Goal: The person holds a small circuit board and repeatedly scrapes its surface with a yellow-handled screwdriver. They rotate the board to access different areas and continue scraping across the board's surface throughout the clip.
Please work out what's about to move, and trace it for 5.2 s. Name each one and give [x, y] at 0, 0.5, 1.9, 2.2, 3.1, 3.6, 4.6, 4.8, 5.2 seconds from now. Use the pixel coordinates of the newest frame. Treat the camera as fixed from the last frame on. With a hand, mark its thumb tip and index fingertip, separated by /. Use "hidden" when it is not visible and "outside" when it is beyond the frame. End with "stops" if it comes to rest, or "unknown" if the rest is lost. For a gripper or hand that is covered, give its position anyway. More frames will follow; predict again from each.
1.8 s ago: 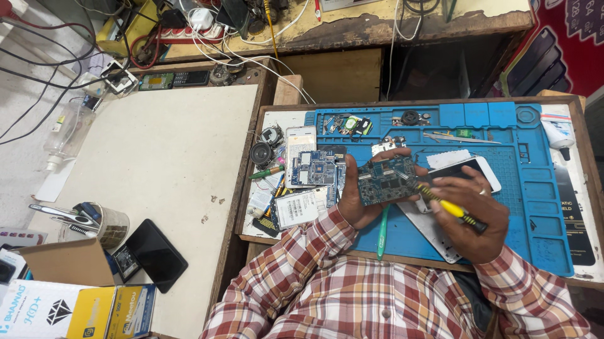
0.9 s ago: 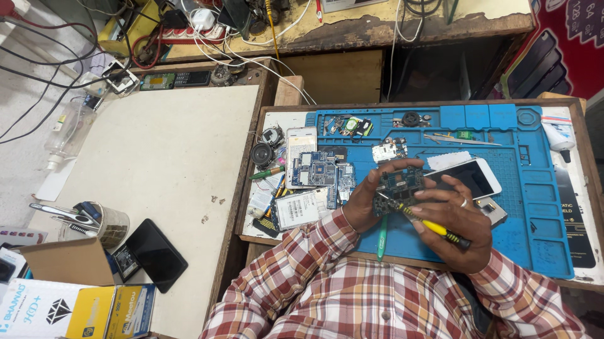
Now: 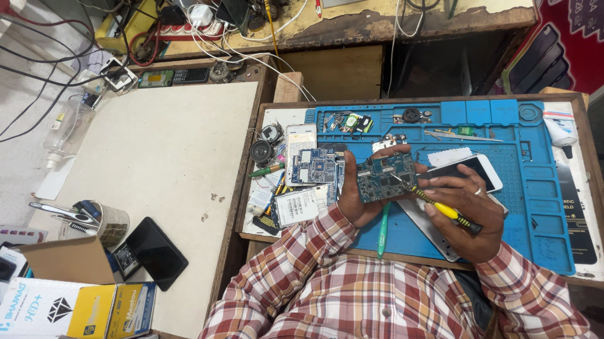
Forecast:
small blue-green circuit board: [387, 178] [388, 180] [389, 180] [388, 179] [398, 184] [385, 174] [388, 180] stops
yellow and black screwdriver: [439, 206] [449, 199] [440, 206] [449, 200] [427, 220] [442, 203] [453, 199] [442, 208] [449, 203]
left hand: [342, 152]/[407, 149] [344, 154]/[410, 150] [346, 157]/[413, 152] [347, 155]/[411, 149] [367, 175]/[417, 154] [336, 157]/[403, 144] [339, 157]/[411, 153] [343, 160]/[414, 153] [344, 161]/[413, 154]
right hand: [428, 210]/[429, 197] [440, 201]/[443, 188] [430, 209]/[430, 197] [439, 202]/[442, 189] [418, 222]/[416, 210] [432, 207]/[433, 194] [444, 201]/[445, 189] [433, 212]/[433, 200] [438, 205]/[439, 192]

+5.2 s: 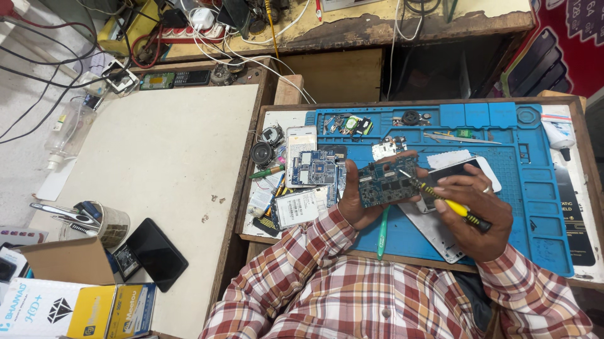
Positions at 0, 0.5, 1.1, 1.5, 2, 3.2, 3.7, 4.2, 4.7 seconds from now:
yellow and black screwdriver: [447, 202] [448, 204] [430, 217] [433, 214] [433, 214] [441, 206] [441, 209] [442, 205] [445, 203]
left hand: [343, 161]/[412, 154] [345, 161]/[414, 153] [366, 174]/[419, 161] [364, 173]/[419, 159] [364, 172]/[419, 158] [342, 159]/[412, 153] [341, 158]/[413, 154] [340, 158]/[413, 153] [335, 157]/[408, 152]
right hand: [437, 205]/[438, 192] [438, 205]/[439, 193] [420, 224]/[420, 210] [424, 220]/[424, 207] [424, 218]/[424, 205] [433, 211]/[432, 199] [435, 212]/[434, 201] [432, 209]/[433, 198] [438, 206]/[438, 196]

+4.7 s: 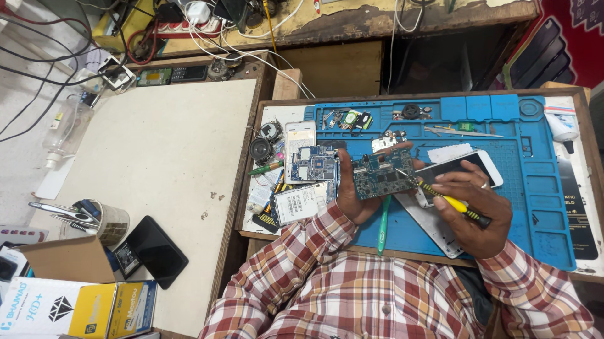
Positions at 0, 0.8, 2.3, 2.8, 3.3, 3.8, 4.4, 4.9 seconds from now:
small blue-green circuit board: [383, 173] [389, 177] [394, 187] [396, 192] [397, 188] [399, 186] [396, 182] [388, 173]
yellow and black screwdriver: [445, 198] [445, 198] [434, 213] [431, 213] [423, 217] [422, 216] [429, 209] [416, 220]
left hand: [334, 152]/[408, 146] [344, 162]/[411, 147] [347, 171]/[417, 161] [351, 170]/[422, 170] [359, 178]/[417, 162] [358, 171]/[420, 158] [354, 167]/[418, 154] [339, 157]/[409, 144]
right hand: [438, 201]/[438, 190] [436, 201]/[437, 189] [423, 217]/[424, 203] [421, 218]/[422, 204] [414, 220]/[414, 210] [413, 217]/[412, 205] [418, 214]/[419, 202] [407, 224]/[407, 213]

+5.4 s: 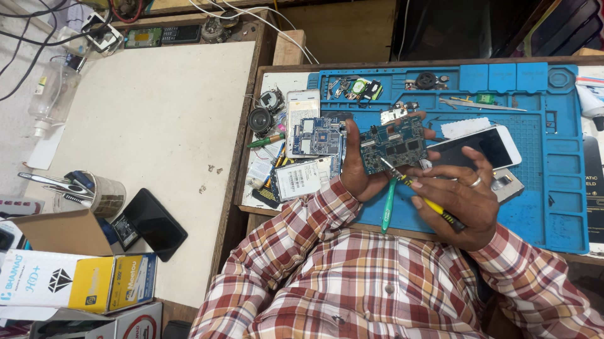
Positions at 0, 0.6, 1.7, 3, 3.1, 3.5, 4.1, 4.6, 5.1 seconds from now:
left hand: [342, 122]/[417, 117] [349, 126]/[421, 117] [353, 124]/[417, 113] [346, 120]/[413, 111] [345, 120]/[413, 109] [341, 120]/[413, 112] [335, 118]/[410, 107] [338, 119]/[413, 114] [332, 118]/[407, 110]

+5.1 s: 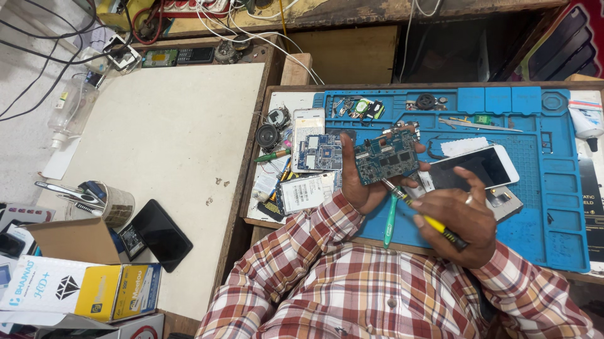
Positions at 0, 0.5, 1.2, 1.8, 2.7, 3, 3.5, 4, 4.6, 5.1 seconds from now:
yellow and black screwdriver: [426, 217] [436, 196] [436, 204] [448, 200] [441, 204] [449, 198] [443, 199] [444, 199] [452, 197] [460, 193]
left hand: [336, 136]/[409, 130] [331, 135]/[402, 127] [326, 135]/[398, 123] [330, 139]/[403, 130] [336, 143]/[407, 132] [334, 141]/[407, 130] [337, 141]/[411, 136] [333, 139]/[406, 131] [333, 140]/[409, 136] [331, 138]/[408, 137]
right hand: [416, 217]/[415, 209] [427, 202]/[428, 189] [425, 208]/[426, 196] [438, 202]/[441, 190] [432, 207]/[434, 194] [441, 199]/[441, 188] [433, 204]/[436, 190] [437, 203]/[438, 191] [446, 200]/[443, 189] [452, 192]/[452, 183]

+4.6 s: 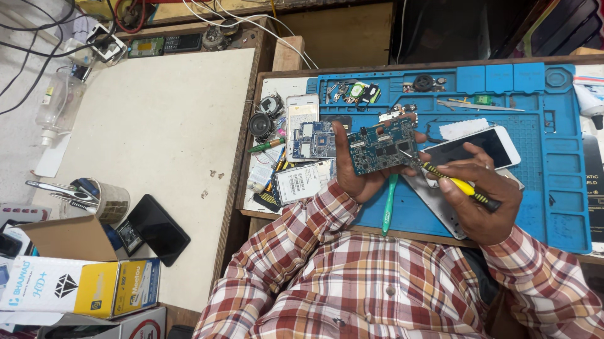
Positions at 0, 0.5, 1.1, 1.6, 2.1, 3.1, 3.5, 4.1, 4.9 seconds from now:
yellow and black screwdriver: [451, 180] [460, 175] [454, 179] [449, 177] [437, 187] [441, 186] [456, 174] [430, 197] [452, 175]
left hand: [328, 126]/[407, 119] [327, 123]/[406, 120] [327, 122]/[403, 115] [327, 122]/[402, 114] [337, 129]/[399, 108] [349, 142]/[395, 105] [335, 141]/[397, 108] [356, 144]/[398, 105] [330, 130]/[402, 113]
right hand: [445, 183]/[443, 171] [452, 175]/[452, 165] [447, 178]/[445, 168] [442, 178]/[443, 167] [431, 190]/[431, 177] [435, 190]/[432, 177] [446, 176]/[446, 164] [425, 200]/[424, 188] [445, 178]/[446, 164]

